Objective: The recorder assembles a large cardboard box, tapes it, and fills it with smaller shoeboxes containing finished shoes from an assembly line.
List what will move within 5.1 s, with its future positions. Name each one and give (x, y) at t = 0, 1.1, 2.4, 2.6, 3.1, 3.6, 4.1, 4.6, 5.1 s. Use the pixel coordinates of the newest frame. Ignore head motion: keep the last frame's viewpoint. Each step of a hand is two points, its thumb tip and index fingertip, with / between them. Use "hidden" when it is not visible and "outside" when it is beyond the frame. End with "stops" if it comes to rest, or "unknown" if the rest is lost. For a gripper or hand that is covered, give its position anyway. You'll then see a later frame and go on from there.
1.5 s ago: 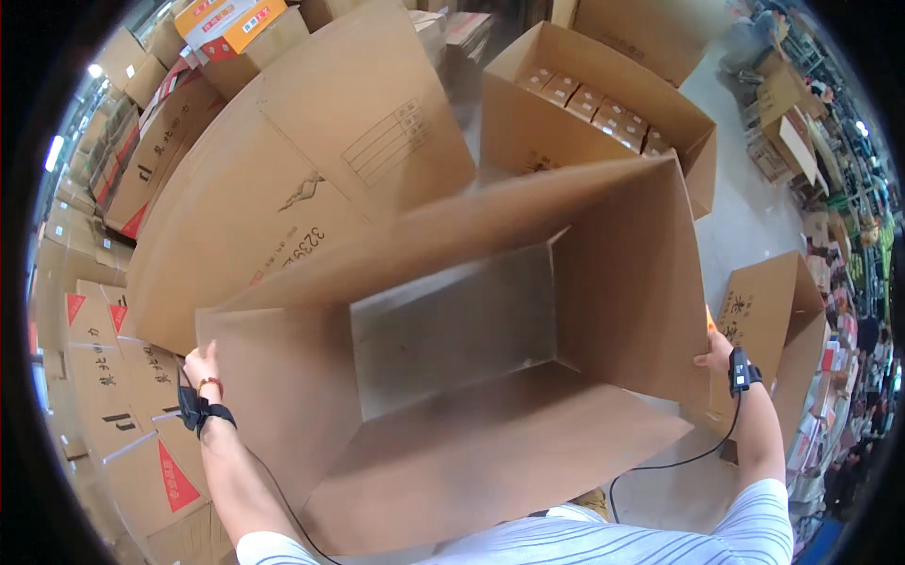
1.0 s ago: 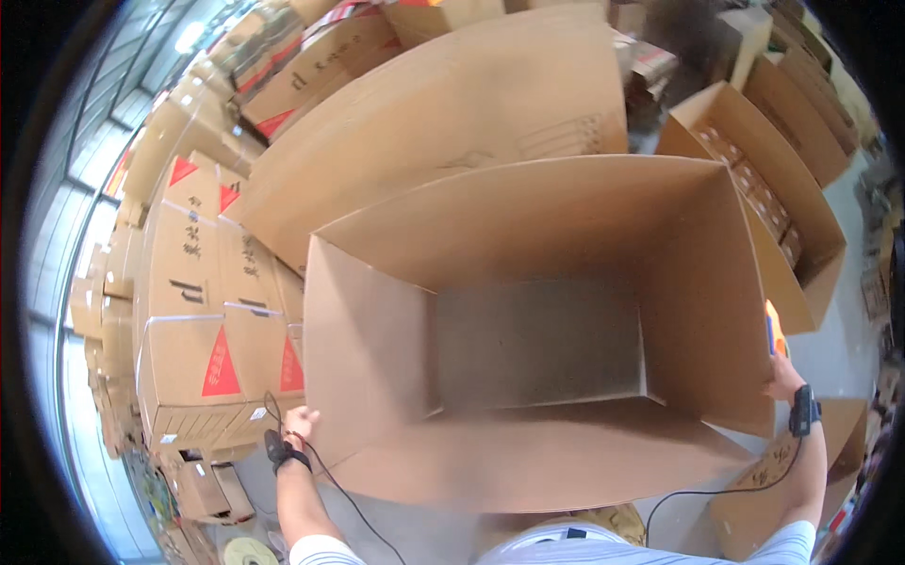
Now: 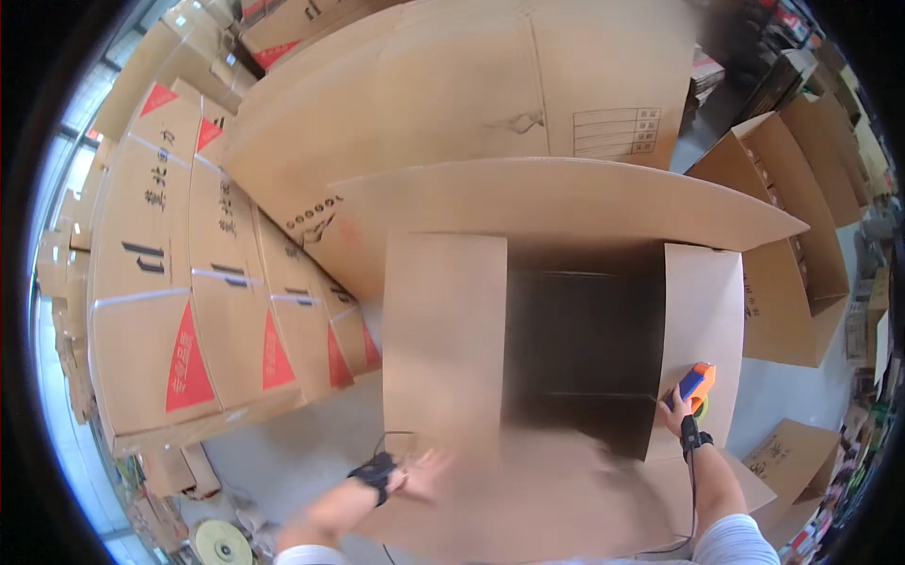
large cardboard box printed 3239: (559, 360) (554, 310) (557, 337) (553, 344) (530, 333) (530, 333) (530, 333) (552, 338) (568, 352)
blue and orange tape dispenser: (694, 387) (552, 412) (547, 417) (530, 401) (534, 358) (490, 352) (460, 357) (581, 360) (654, 362)
left hand: (446, 505)/(452, 458) (350, 333)/(329, 318) (450, 353)/(432, 315) (452, 384)/(443, 345) (496, 349)/(502, 349) (456, 342)/(457, 341) (387, 345)/(378, 344) (412, 339)/(401, 338) (534, 346)/(487, 321)
right hand: (662, 405)/(680, 381) (559, 426)/(566, 396) (554, 425)/(559, 398) (544, 407)/(538, 381) (543, 364)/(539, 342) (502, 360)/(498, 336) (469, 364)/(467, 341) (591, 365)/(584, 344) (664, 369)/(661, 346)

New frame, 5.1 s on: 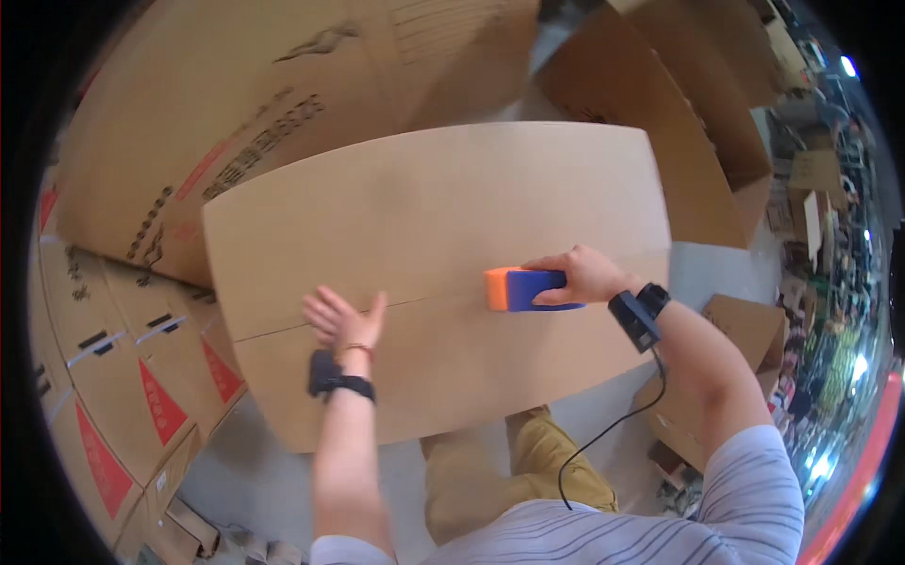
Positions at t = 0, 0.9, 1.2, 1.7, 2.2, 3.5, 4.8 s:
large cardboard box printed 3239: (438, 282) (464, 269) (448, 275) (448, 275) (448, 275) (445, 292) (829, 68)
blue and orange tape dispenser: (530, 290) (662, 249) (591, 322) (678, 255) (655, 241) (689, 270) hidden
left hand: (381, 298)/(319, 287) (355, 308)/(297, 294) (525, 315)/(529, 308) (487, 270)/(492, 277) (518, 263)/(490, 258) (203, 414)/(195, 414) unknown
right hand: (546, 298)/(536, 267) (666, 250)/(677, 243) (609, 330)/(603, 291) (692, 268)/(684, 245) (651, 244)/(660, 239) (677, 270)/(666, 280) (864, 320)/(867, 298)

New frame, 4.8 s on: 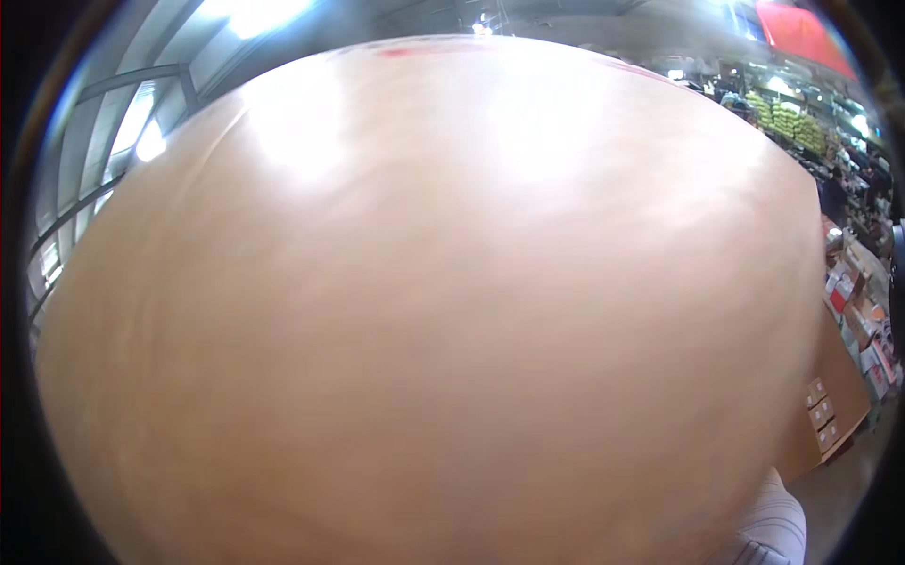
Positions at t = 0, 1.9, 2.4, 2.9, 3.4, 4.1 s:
large cardboard box printed 3239: (438, 297) (556, 268) stops
blue and orange tape dispenser: hidden (614, 332) (579, 371) (606, 397) (679, 387) (728, 306)
left hand: (166, 523)/(162, 496) (425, 333)/(414, 330) (500, 397)/(499, 397) (514, 399)/(516, 400) (601, 276)/(632, 278) (714, 328)/(713, 336)
right hand: (754, 285)/(730, 264) (610, 332)/(613, 339) (578, 372)/(580, 385) (601, 404)/(604, 412) (677, 405)/(676, 403) (735, 321)/(733, 310)

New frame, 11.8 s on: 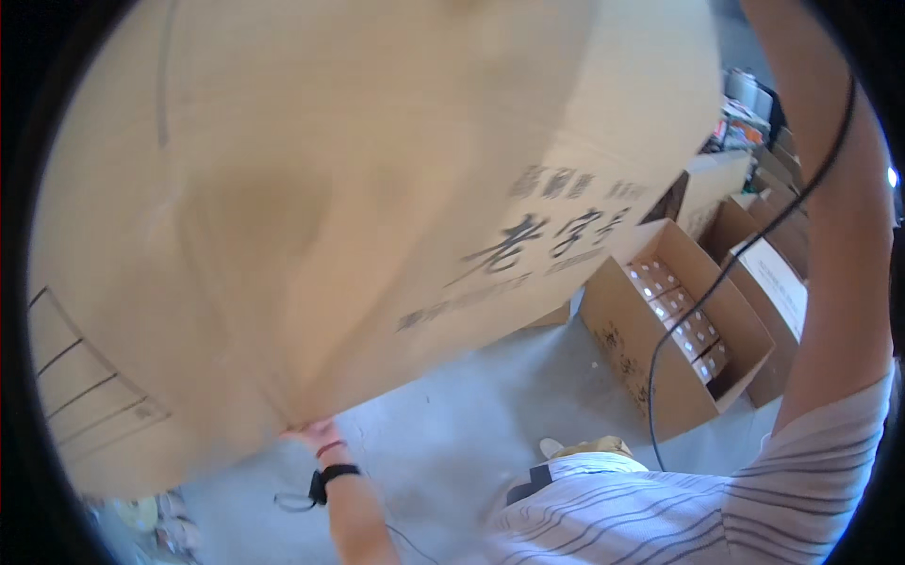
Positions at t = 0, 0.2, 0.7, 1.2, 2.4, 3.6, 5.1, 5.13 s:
blue and orange tape dispenser: hidden hidden (539, 308) (621, 356) (423, 339) (605, 282) (553, 373) (549, 375)
large cardboard box with black calligraphy: (353, 212) (319, 236) (307, 258) (369, 388) (343, 441) (477, 326) (454, 400) (451, 400)
left hand: (268, 436)/(283, 406) (184, 479)/(195, 457) (86, 386)/(91, 379) (360, 352)/(344, 352) (343, 427)/(334, 436) (459, 427)/(463, 427) (397, 477)/(387, 458) (397, 475)/(386, 456)

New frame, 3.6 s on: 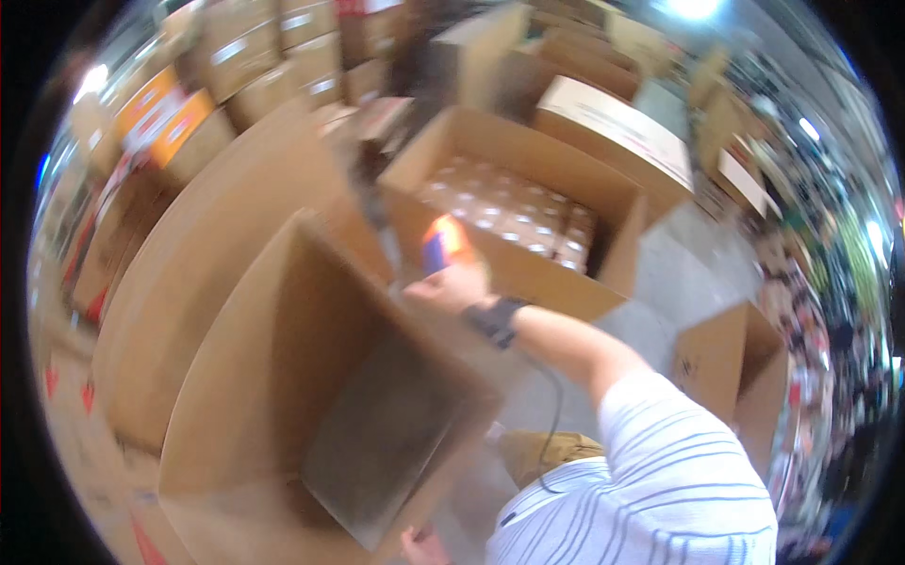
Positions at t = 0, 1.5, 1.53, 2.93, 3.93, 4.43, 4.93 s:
blue and orange tape dispenser: (444, 247) (441, 367) (438, 371) (370, 471) (328, 493) (327, 490) (308, 508)
large cardboard box with black calligraphy: (325, 395) (365, 444) (363, 447) (326, 450) (340, 460) (327, 472) (327, 472)
left hand: (409, 526)/(410, 517) (396, 558)/(369, 542) (395, 561)/(367, 544) outside (335, 545)/(300, 539) (322, 504)/(321, 496) (285, 564)/(296, 556)
right hand: (412, 295)/(431, 291) (439, 405)/(437, 394) (439, 402)/(438, 393) (377, 478)/(381, 464) (332, 492)/(334, 480) (331, 491)/(330, 477) (310, 512)/(311, 496)

